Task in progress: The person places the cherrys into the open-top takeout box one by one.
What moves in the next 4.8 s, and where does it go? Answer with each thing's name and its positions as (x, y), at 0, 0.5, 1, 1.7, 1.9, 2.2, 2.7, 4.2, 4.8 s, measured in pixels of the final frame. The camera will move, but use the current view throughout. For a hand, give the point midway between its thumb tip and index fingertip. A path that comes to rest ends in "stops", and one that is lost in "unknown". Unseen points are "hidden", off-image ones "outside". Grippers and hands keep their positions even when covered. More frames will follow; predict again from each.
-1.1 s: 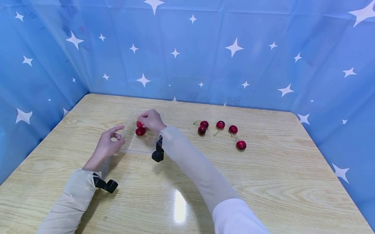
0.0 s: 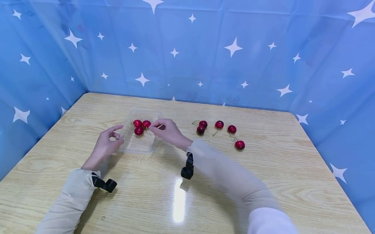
right hand: (154, 128) (176, 127) (203, 126) (234, 126) (239, 129) (241, 132) (240, 135) stops

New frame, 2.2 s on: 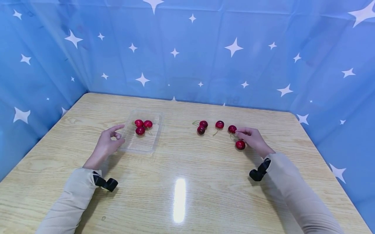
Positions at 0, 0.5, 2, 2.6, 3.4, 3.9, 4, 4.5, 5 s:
red cherry: (240, 145) (240, 145) (245, 145) (241, 147) (233, 147) (226, 144) (225, 144) (219, 140) (215, 138)
right hand: (241, 132) (240, 135) (242, 136) (242, 136) (236, 136) (232, 134) (231, 134) (224, 131) (217, 130)

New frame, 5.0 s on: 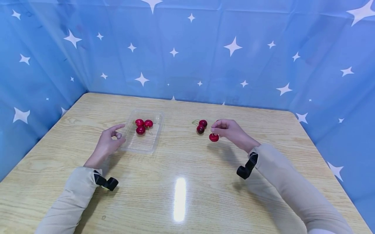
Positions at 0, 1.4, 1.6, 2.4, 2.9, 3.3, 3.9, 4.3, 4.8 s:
red cherry: (214, 137) (169, 128) (164, 125) (145, 130) (137, 131) (135, 132) (133, 134) (134, 135) (133, 138)
right hand: (216, 129) (171, 119) (165, 117) (146, 121) (138, 123) (137, 123) (135, 125) (134, 127) (137, 125)

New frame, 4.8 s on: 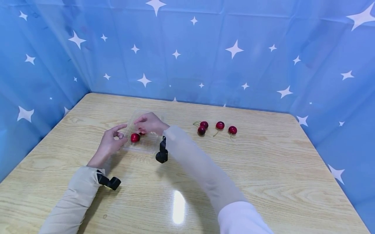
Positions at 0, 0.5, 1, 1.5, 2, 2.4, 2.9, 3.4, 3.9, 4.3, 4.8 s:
right hand: (139, 125) (142, 122) (155, 126) (191, 128) (218, 131) (232, 131) (241, 133) (239, 136) stops

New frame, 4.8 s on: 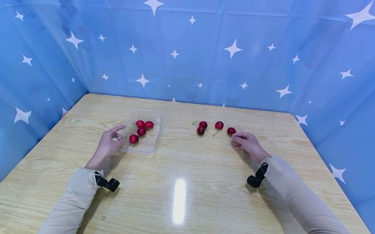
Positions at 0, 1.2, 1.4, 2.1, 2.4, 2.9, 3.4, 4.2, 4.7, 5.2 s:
red cherry: (231, 131) (228, 139) (228, 138) (223, 138) (217, 138) (205, 139) (195, 131) (175, 125) (160, 124) (149, 125)
right hand: (237, 136) (235, 131) (235, 131) (230, 130) (224, 131) (212, 130) (200, 124) (179, 116) (163, 116) (151, 116)

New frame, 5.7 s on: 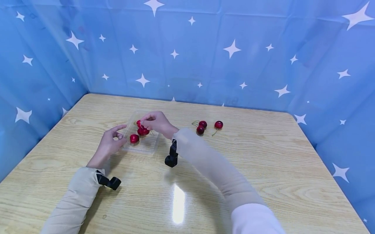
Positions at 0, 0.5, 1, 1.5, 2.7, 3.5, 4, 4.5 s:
right hand: (145, 122) (143, 123) (140, 123) (141, 122) (147, 119) (164, 126) (185, 125) (208, 123)

